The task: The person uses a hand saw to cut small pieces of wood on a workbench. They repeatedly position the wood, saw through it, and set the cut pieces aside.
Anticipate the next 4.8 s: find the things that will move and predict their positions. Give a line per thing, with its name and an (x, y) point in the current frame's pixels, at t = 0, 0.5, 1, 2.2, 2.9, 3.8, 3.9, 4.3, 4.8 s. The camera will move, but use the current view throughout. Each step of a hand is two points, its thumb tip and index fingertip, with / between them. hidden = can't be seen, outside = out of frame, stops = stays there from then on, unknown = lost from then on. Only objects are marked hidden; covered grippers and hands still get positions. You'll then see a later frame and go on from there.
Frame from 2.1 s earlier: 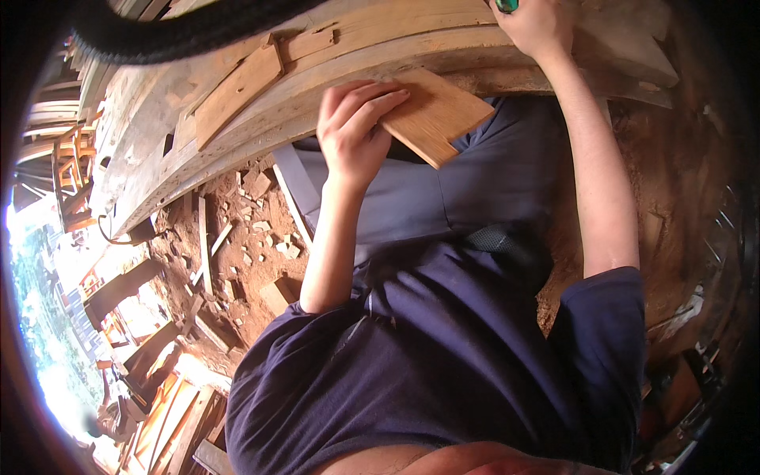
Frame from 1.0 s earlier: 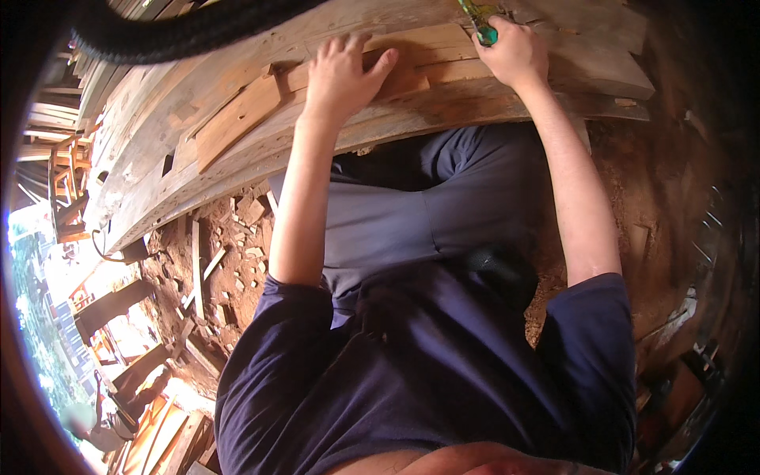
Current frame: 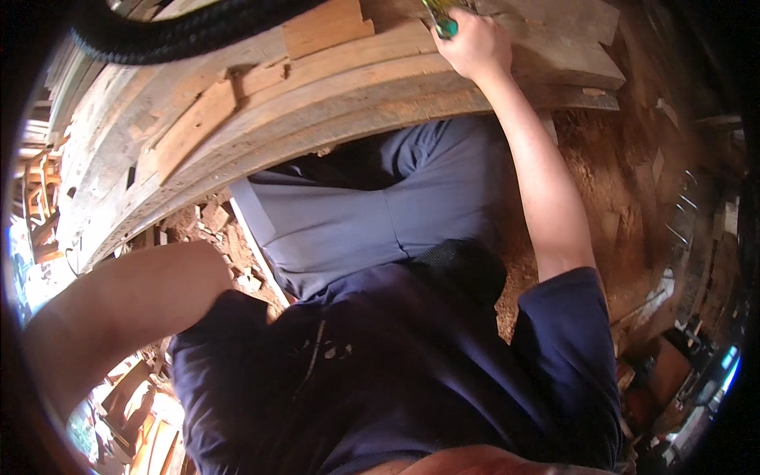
small notched wooden board: (327, 26) (327, 26) (327, 26) (340, 22) (350, 68) (356, 89) (362, 102) (359, 112) (362, 119)
yellow-green hacksaw: (439, 12) outside outside outside outside outside outside (436, 4) (438, 6)

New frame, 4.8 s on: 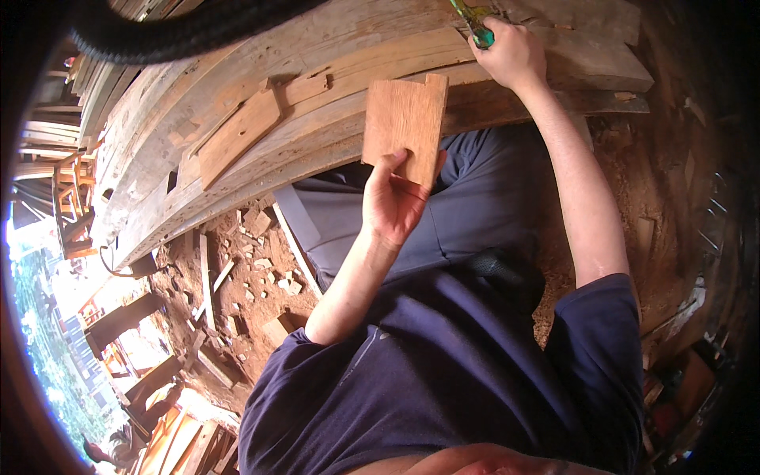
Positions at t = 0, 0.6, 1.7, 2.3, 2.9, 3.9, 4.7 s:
small notched wooden board: (405, 128) (413, 143) (363, 66) (386, 71) (384, 59) (403, 136) (415, 165)
yellow-green hacksaw: (470, 15) (478, 24) (469, 15) (470, 16) (470, 17) (481, 35) (484, 38)
left hand: (397, 152)/(407, 136) (390, 163)/(407, 158) (356, 96)/(343, 91) (382, 75)/(370, 55) (357, 26)/(354, 14) (392, 158)/(402, 135) (405, 169)/(403, 158)

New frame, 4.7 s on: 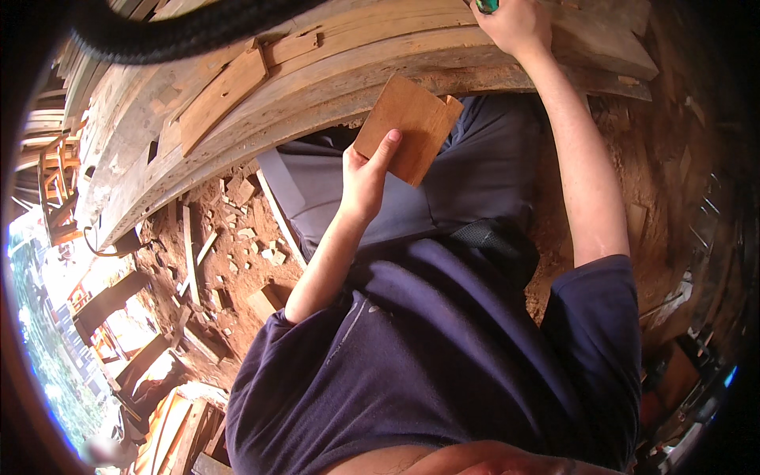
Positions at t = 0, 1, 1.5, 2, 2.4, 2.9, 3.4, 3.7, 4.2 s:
small notched wooden board: (407, 128) (390, 145) (361, 124) (376, 127) (377, 70) (385, 16) (393, 8) (411, 12) (424, 10)
yellow-green hacksaw: (487, 5) (486, 11) (486, 9) (486, 9) (484, 1) outside outside outside outside
left hand: (397, 132)/(394, 121) (387, 155)/(385, 181) (361, 135)/(381, 125) (357, 144)/(398, 112) (372, 97)/(373, 70) outside outside outside outside

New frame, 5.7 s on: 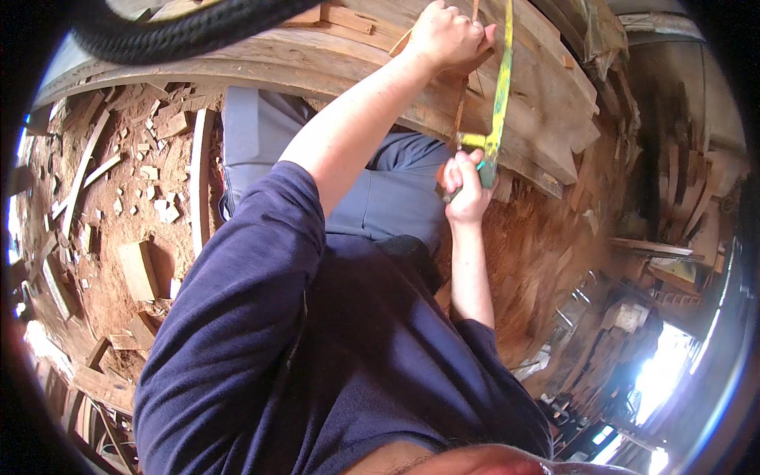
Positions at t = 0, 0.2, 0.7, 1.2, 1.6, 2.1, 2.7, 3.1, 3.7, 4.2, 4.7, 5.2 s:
small notched wooden board: (463, 64) (464, 73) (459, 69) (458, 71) (459, 74) (456, 71) (452, 69) (450, 73) (454, 65) (450, 60) stops
yellow-green hacksaw: (499, 81) (507, 62) (504, 91) (502, 79) (513, 74) (510, 103) (494, 108) (498, 85) (482, 95) (483, 92) (476, 101) (483, 95)
left hand: (490, 32)/(465, 39) (492, 36)/(470, 46) (486, 33)/(466, 39) (487, 34)/(467, 40) (489, 33)/(467, 41) (485, 31)/(465, 39) (486, 27)/(466, 37) (486, 27)/(466, 38) (477, 37)/(449, 30) (469, 30)/(443, 24) (464, 17)/(434, 27) (459, 15)/(435, 24)
right hand: (461, 152)/(467, 172) (466, 111)/(474, 131) (462, 157)/(469, 178) (453, 132)/(464, 153) (466, 119)/(477, 140) (473, 169)/(480, 186) (447, 166)/(456, 187) (452, 108)/(462, 128) (436, 125)/(444, 145) (436, 127)/(446, 148) (430, 146)/(433, 163) (442, 118)/(445, 134)

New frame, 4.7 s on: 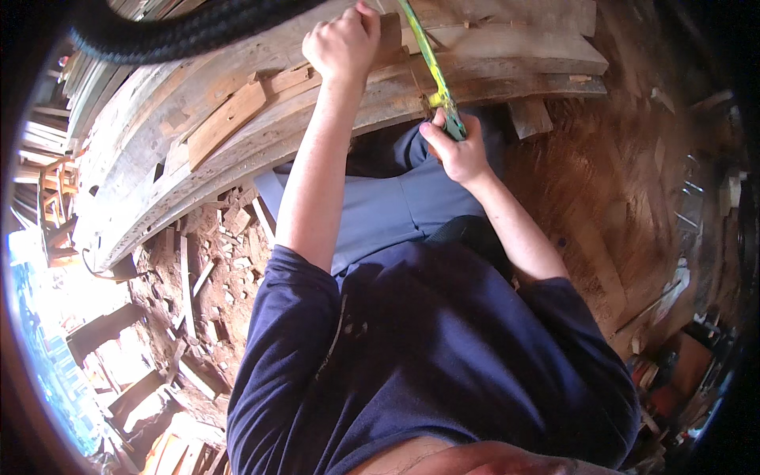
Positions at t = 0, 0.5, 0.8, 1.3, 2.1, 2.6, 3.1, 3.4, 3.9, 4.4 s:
yellow-green hacksaw: (431, 62) (431, 52) (437, 58) (440, 63) (433, 48) (437, 58) (446, 63) (423, 50) (428, 42) (431, 46)
right hand: (423, 128)/(436, 141) (414, 99)/(427, 109) (417, 104)/(434, 114) (423, 111)/(440, 122) (411, 85)/(426, 94) (418, 95)/(436, 106) (428, 106)/(450, 120) (399, 100)/(417, 110) (407, 81)/(431, 96) (416, 88)/(439, 101)

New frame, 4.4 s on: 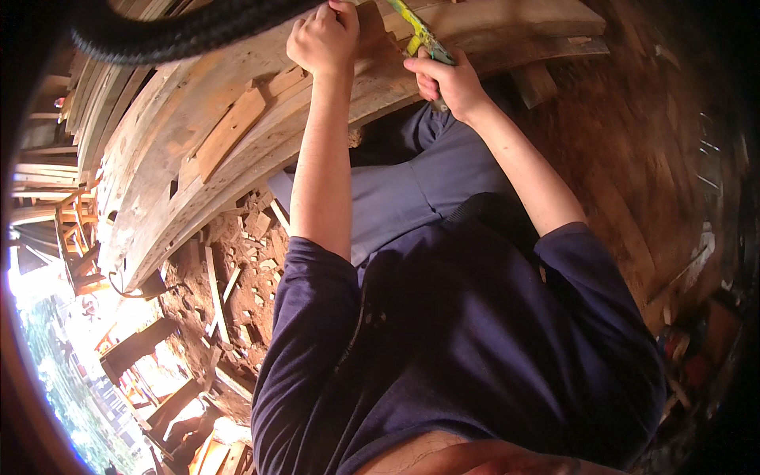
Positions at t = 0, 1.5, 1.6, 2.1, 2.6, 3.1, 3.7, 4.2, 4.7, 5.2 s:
yellow-green hacksaw: (417, 26) (435, 46) (431, 31) (421, 19) (402, 7) (401, 2) (397, 2) outside stops
left hand: (330, 3)/(331, 22) (330, 2)/(331, 18) (332, 3)/(334, 19) outside/(339, 17) outside/(340, 16) outside/(341, 15) outside/(342, 14) outside/(343, 13) outside/(341, 16) outside/(337, 15)
right hand: (410, 70)/(436, 80) (439, 104)/(461, 112) (428, 84)/(448, 91) (425, 77)/(451, 85) (409, 58)/(437, 64) (419, 57)/(444, 63) (413, 57)/(437, 62) (408, 50)/(430, 54) (406, 49)/(426, 53) (401, 53)/(421, 56)

